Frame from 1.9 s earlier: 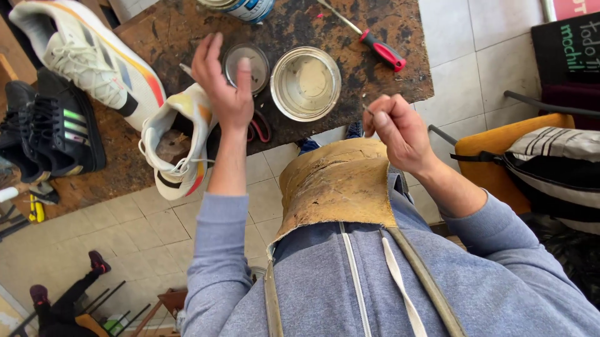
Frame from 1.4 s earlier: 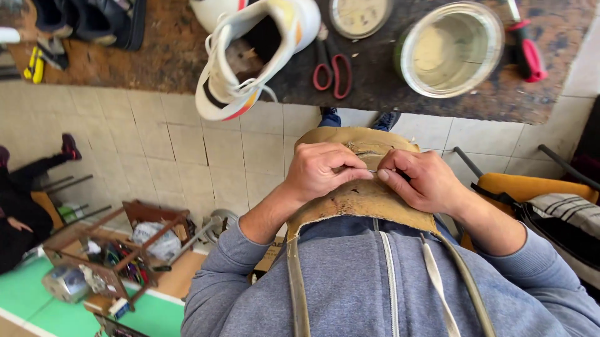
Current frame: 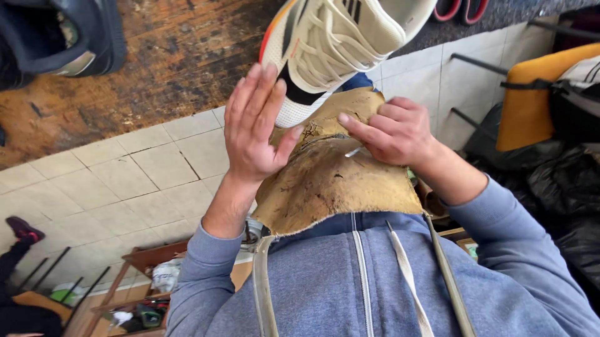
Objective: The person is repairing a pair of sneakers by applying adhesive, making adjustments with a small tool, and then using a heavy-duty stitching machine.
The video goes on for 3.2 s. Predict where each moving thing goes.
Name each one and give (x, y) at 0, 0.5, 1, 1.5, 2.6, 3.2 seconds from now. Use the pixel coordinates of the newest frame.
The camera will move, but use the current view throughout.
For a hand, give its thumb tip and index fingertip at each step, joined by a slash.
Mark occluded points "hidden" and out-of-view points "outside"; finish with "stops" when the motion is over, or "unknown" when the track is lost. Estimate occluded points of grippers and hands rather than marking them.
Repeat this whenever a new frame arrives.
small black-handled screwdriver: (356, 151) (350, 140) (344, 130) (338, 121) (343, 146) (339, 137)
left hand: (304, 127)/(283, 80) (311, 118)/(283, 73) (314, 113)/(287, 63) (313, 116)/(287, 65) (313, 121)/(278, 65) (316, 121)/(289, 64)
right hand: (355, 133)/(341, 121) (347, 113)/(327, 100) (351, 103)/(325, 94) (349, 103)/(324, 95) (338, 125)/(329, 103) (345, 116)/(331, 97)

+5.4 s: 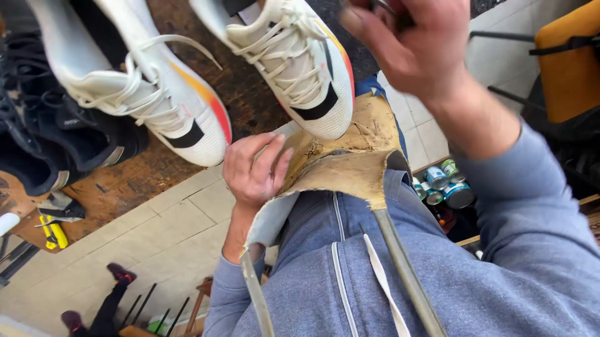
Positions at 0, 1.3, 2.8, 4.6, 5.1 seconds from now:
small black-handled screwdriver: hidden (443, 96) outside hidden (500, 34)
white sneaker with tied laces: (286, 56) (286, 56) (286, 56) (286, 56) (317, 70)
left hand: (288, 149)/(281, 137) (418, 102)/(417, 77) (466, 111)/(456, 114) (362, 126)/(361, 117) (324, 82)/(332, 75)

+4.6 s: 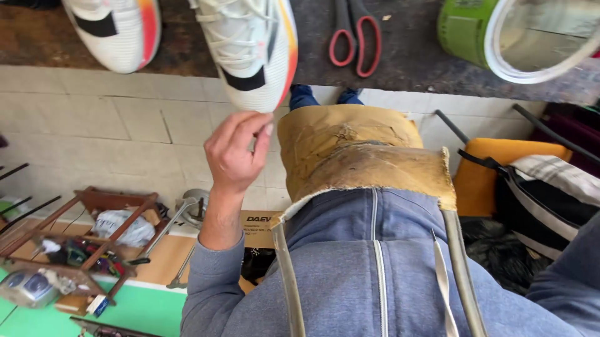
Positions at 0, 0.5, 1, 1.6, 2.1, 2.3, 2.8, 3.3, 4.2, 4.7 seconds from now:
small black-handled screwdriver: hidden (412, 117) (328, 103) (308, 98) (296, 100) (291, 105) stops
white sneaker with tied laces: (248, 42) (249, 45) (256, 49) (232, 26) (227, 9) stops
left hand: (272, 123)/(275, 115) (244, 58)/(259, 58) (263, 47)/(263, 61) (262, 64)/(249, 73) (252, 72)/(248, 83) (250, 74)/(250, 83) (245, 76)/(249, 83) stops

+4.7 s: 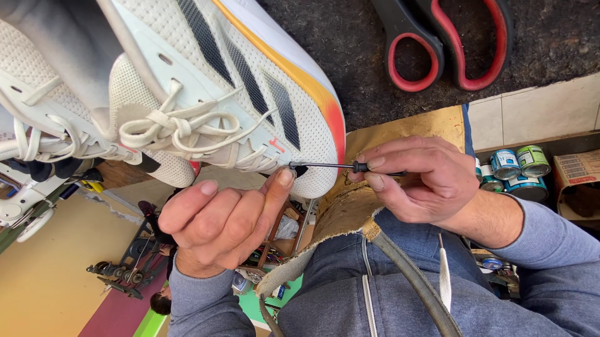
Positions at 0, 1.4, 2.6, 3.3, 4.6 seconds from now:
small black-handled screwdriver: (355, 167) (353, 174) (355, 170) (404, 154) (427, 156)
white sneaker with tied laces: (220, 89) (221, 91) (221, 92) (222, 91) (226, 103)
left hand: (279, 170)/(285, 176) (278, 167)/(282, 184) (295, 172)/(276, 186) (314, 209)/(306, 182) (347, 203)/(305, 169)
right hand: (368, 171)/(376, 164) (368, 180)/(373, 173) (371, 171)/(377, 166) (427, 160)/(433, 151) (451, 165)/(460, 151)

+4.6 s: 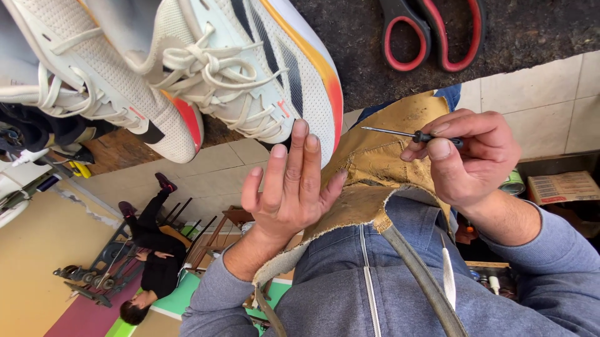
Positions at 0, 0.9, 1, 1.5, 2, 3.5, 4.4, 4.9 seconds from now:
small black-handled screwdriver: (416, 137) (500, 127) (505, 133) (581, 130) outside outside outside outside
white sneaker with tied laces: (244, 70) (239, 79) (239, 81) (256, 84) (260, 94) (264, 96) (268, 93) (282, 67)
left hand: (344, 173)/(309, 137) (363, 176)/(317, 136) (365, 171)/(317, 133) (381, 167)/(323, 134) (377, 162)/(321, 130) (373, 176)/(323, 140) (352, 163)/(287, 150) (323, 137)/(321, 115)
right hand: (437, 143)/(444, 133) (532, 138)/(541, 121) (537, 140)/(546, 122) outside outside outside outside outside

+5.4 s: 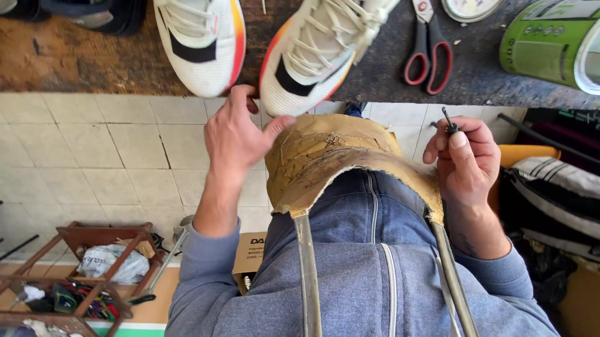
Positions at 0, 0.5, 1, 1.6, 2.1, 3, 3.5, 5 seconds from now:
small black-handled screwdriver: (451, 126) (398, 135) (403, 135) outside outside outside hidden (319, 64)
white sneaker with tied laces: (323, 47) (324, 47) (320, 45) (329, 3) outside (320, 2) (324, 30) (342, 2)
left hand: (291, 118)/(255, 100) (286, 84)/(275, 45) (277, 74)/(275, 52) (274, 59)/(269, 51) (271, 67)/(257, 59) (284, 74)/(265, 59) (289, 79)/(266, 56) (291, 78)/(271, 54)
right hand: (457, 135)/(449, 127) (399, 146)/(398, 134) (400, 149)/(409, 135) outside outside outside unknown

